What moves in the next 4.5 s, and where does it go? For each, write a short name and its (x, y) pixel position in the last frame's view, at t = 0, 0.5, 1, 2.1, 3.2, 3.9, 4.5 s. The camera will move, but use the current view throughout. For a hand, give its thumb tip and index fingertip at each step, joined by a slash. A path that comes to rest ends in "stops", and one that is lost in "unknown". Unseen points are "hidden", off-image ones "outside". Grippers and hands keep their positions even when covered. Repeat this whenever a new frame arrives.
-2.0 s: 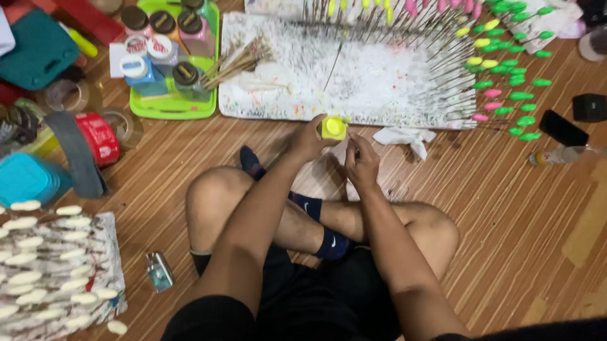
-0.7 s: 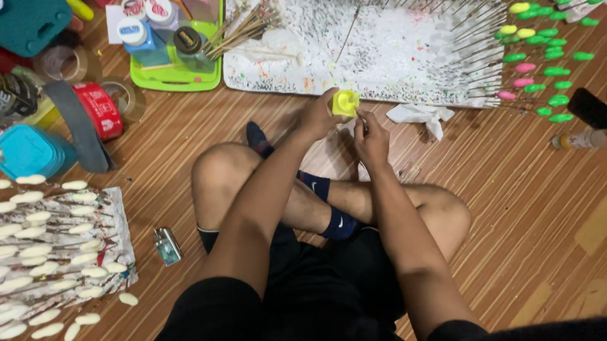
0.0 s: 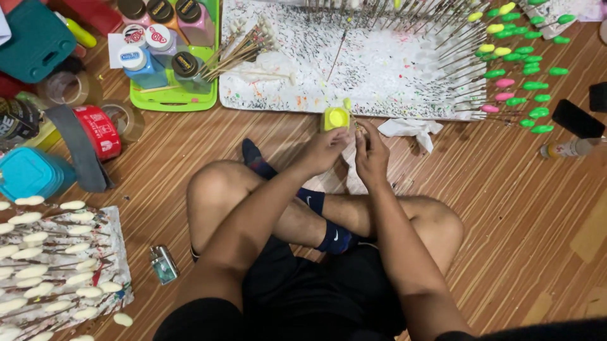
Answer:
yellow-tipped fishing float: (353, 117) (386, 120) (392, 135) (451, 29) (422, 14) (427, 20) (427, 20)
fishing float with pale wooden stem: (266, 75) (266, 75) (266, 75) (266, 75) (266, 75) (266, 75) (263, 61)
left hand: (350, 142)/(346, 131) (371, 142)/(369, 123) (380, 145)/(382, 137) (315, 122)/(310, 107) (315, 131)/(308, 116) (315, 130)/(308, 115) (288, 78)/(289, 70)
right hand: (359, 134)/(357, 123) (381, 137)/(378, 127) (376, 148)/(383, 139) (436, 53)/(437, 52) (414, 39)/(414, 39) (417, 52)/(421, 46) (427, 110)/(427, 104)

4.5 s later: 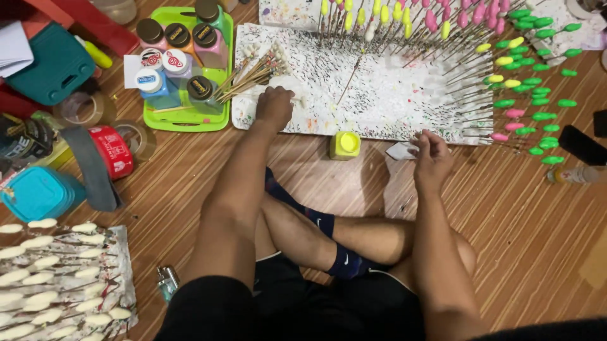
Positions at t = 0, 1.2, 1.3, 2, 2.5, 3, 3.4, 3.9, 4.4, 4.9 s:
fishing float with pale wooden stem: (268, 90) (363, 183) (375, 183) (375, 160) (371, 158) (377, 163) (381, 166) (352, 156) (357, 156) (360, 156)
left hand: (291, 104)/(292, 97) (350, 145)/(354, 134) (350, 141)/(354, 133) (350, 168)/(350, 165) (352, 168)/(354, 166) (350, 155)/(354, 154) (357, 152)/(362, 153) (353, 162)/(356, 165) (341, 159)/(323, 148) (341, 160)/(334, 135)
right hand: (426, 138)/(427, 132) (352, 179)/(366, 154) (359, 178)/(366, 160) (366, 153)/(359, 152) (359, 152)/(354, 152) (367, 156)/(359, 154) (379, 166)/(370, 165) (360, 166)/(353, 154) (360, 165)/(353, 153) (363, 165)/(358, 151)

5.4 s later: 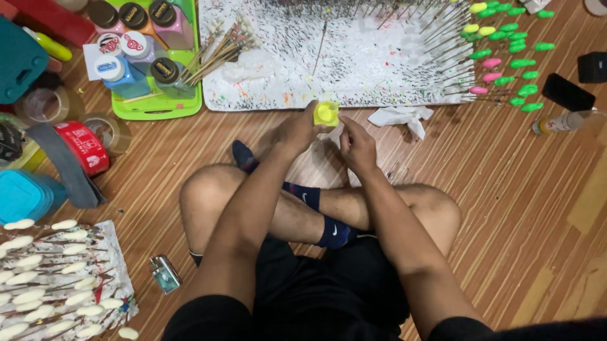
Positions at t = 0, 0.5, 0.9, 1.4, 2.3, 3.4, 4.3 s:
fishing float with pale wooden stem: (339, 119) (335, 120) (333, 121) (335, 117) (332, 121) (376, 110) (372, 97)
left hand: (322, 128)/(314, 105) (321, 128)/(313, 105) (318, 128)/(313, 102) (320, 128)/(313, 102) (321, 127)/(313, 102) (356, 127)/(351, 100) (351, 104)/(361, 89)
right hand: (346, 131)/(341, 116) (345, 130)/(339, 116) (346, 132)/(340, 119) (348, 130)/(340, 117) (343, 134)/(336, 119) (375, 122)/(375, 112) (365, 109)/(368, 106)

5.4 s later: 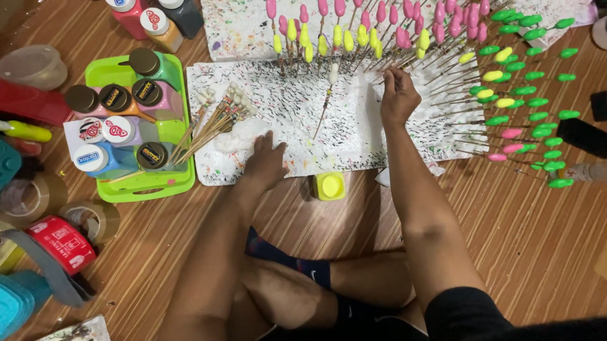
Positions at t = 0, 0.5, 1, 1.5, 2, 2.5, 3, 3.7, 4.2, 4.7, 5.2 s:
fishing float with dark banded stem: (327, 101) (327, 101) (327, 101) (327, 101) (327, 101) (357, 98) (446, 170) (453, 138) (425, 135) (423, 140) (452, 150)
crumpled white tissue: (241, 138) (241, 138) (241, 138) (241, 138) (241, 138) (241, 138) (241, 138) (252, 122) (339, 150) (354, 157) (250, 128)
left hand: (286, 170)/(282, 146) (287, 171)/(282, 147) (288, 172)/(283, 147) (289, 172)/(283, 147) (292, 172)/(286, 145) (304, 155)/(297, 131) (315, 167)/(308, 140) (272, 134)/(268, 115) (336, 142)/(340, 132) (349, 146)/(348, 136) (273, 128)/(275, 120)
right hand: (389, 73)/(391, 70) (387, 75)/(389, 72) (385, 75)/(387, 75) (383, 74)/(387, 73) (328, 129)/(325, 123) (335, 127)/(329, 124) (396, 183)/(391, 181) (399, 143)/(402, 145) (373, 141)/(373, 137) (372, 141)/(371, 141) (399, 145)/(399, 141)

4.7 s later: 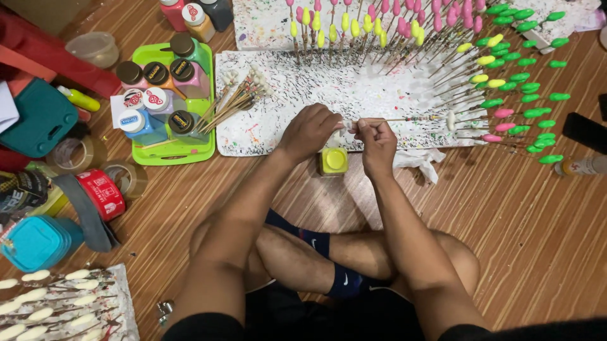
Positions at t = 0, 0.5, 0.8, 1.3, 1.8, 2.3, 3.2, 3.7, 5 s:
fishing float with dark banded stem: (406, 119) (430, 125) (390, 141) (309, 136) (341, 156) (352, 163) (358, 167) (368, 169) (345, 167)
crumpled white tissue: (341, 126) (260, 114) (258, 126) stops
left hand: (340, 123)/(340, 115) (280, 118)/(283, 112) (312, 139)/(312, 121) (307, 138)/(310, 133) (323, 151)/(326, 150) (331, 153)/(343, 154) (340, 179)/(345, 177) (340, 171)/(348, 168) (346, 177)/(351, 179)
right hand: (362, 122)/(361, 122) (385, 124)/(385, 120) (383, 140)/(374, 140) (358, 186)/(358, 184) (375, 176)/(373, 162) (361, 165)/(354, 159) (348, 163)/(344, 164) (361, 165)/(354, 165) (355, 181)/(347, 168)

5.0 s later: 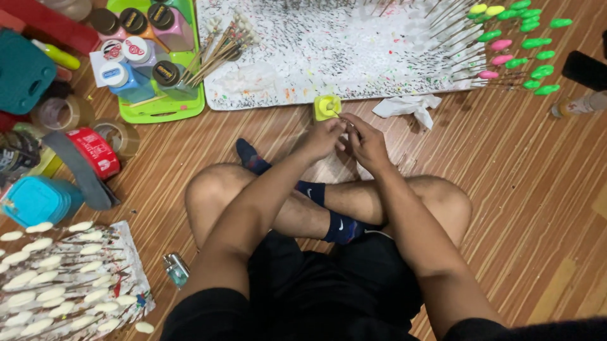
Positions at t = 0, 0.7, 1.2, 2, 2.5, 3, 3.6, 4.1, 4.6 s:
left hand: (341, 127)/(346, 130) (324, 125)/(317, 98) stops

